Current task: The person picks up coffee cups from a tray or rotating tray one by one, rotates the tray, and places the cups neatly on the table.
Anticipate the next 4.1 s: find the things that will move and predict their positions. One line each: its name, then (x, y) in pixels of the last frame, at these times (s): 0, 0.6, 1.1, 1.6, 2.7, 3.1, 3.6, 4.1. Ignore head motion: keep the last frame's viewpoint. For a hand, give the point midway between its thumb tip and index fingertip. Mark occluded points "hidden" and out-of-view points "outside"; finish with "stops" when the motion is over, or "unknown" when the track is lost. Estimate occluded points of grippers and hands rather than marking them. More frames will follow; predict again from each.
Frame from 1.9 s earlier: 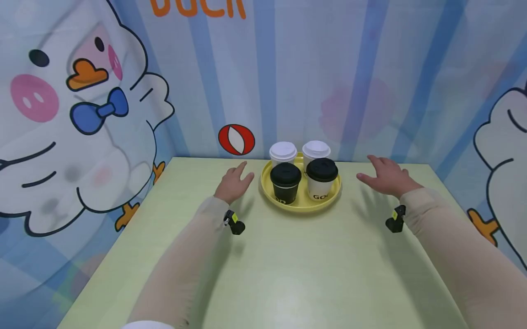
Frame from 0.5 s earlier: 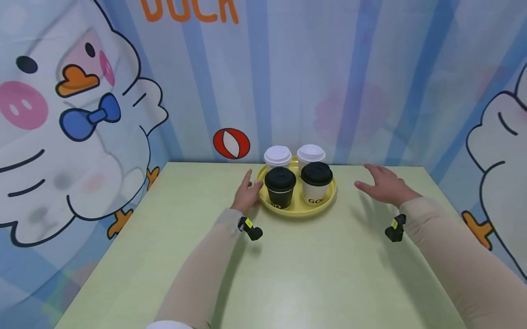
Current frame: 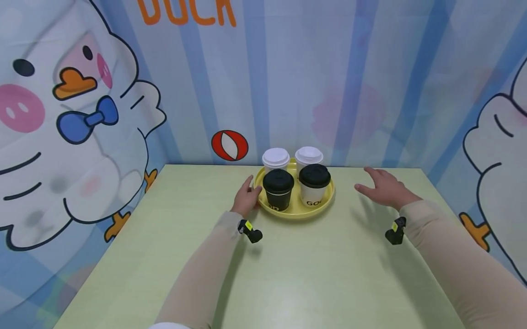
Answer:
white coffee cup with black lid: (314, 185) (314, 185) (314, 185) (314, 185) (313, 186) (312, 186) (315, 181) (324, 165)
right hand: (352, 176) (351, 176) (347, 174) (328, 162) (306, 174) (306, 175) (310, 169) (318, 154)

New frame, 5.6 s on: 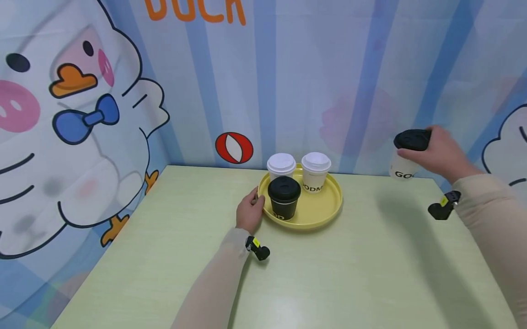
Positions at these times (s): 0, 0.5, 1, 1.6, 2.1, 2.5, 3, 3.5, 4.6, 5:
white coffee cup with black lid: (408, 154) (427, 165) (429, 172) (428, 181) (429, 186) (431, 188) stops
right hand: (401, 140) (421, 149) (422, 158) (423, 168) (426, 171) (428, 173) (428, 176) (428, 176) (418, 145) (395, 144)

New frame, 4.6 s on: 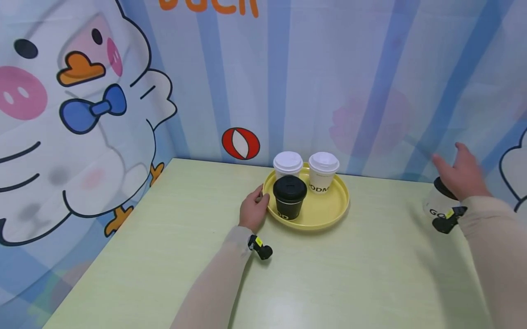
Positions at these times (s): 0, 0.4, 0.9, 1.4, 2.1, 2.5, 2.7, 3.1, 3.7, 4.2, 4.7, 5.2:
left hand: (265, 186) (265, 186) (265, 186) (265, 186) (265, 186) (265, 186) (265, 186) (265, 186) (264, 185) (257, 178) (281, 154) (325, 179)
right hand: (432, 149) (408, 148) (384, 165) (366, 181) (348, 191) (341, 194) stops

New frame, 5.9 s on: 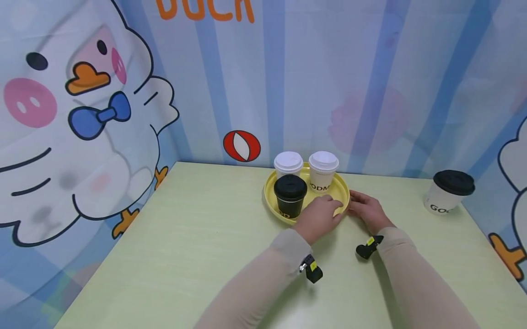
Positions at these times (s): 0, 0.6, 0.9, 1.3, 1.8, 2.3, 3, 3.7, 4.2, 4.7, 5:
white coffee cup with white lid: (322, 172) (322, 172) (322, 172) (323, 172) (325, 173) (326, 174) (328, 176) (330, 178) (331, 180) stops
left hand: (335, 206) (331, 214) (329, 214) (327, 215) (324, 215) (321, 216) (317, 217) (310, 218) (303, 218) (300, 218) (298, 218)

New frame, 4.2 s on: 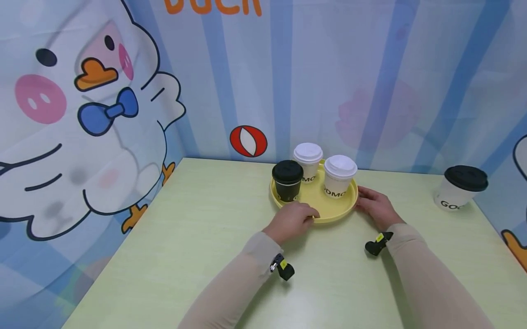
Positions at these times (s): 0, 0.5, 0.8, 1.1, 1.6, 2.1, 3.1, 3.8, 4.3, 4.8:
left hand: (311, 215) (308, 215) (306, 215) (304, 214) (301, 213) (283, 198) (269, 184) stops
right hand: (347, 189) (347, 190) (348, 190) (347, 190) (347, 189) (347, 189) (347, 189) (347, 189) (350, 190) (362, 173)

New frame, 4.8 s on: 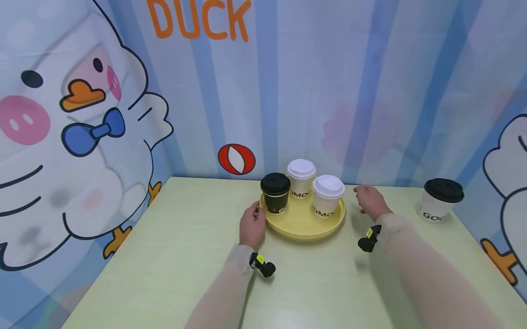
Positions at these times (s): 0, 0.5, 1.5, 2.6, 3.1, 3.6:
white coffee cup with white lid: (326, 196) (326, 196) (326, 197) (392, 176) (432, 185) (453, 197)
right hand: (348, 186) (327, 169) (315, 183) (375, 161) (417, 166) (442, 179)

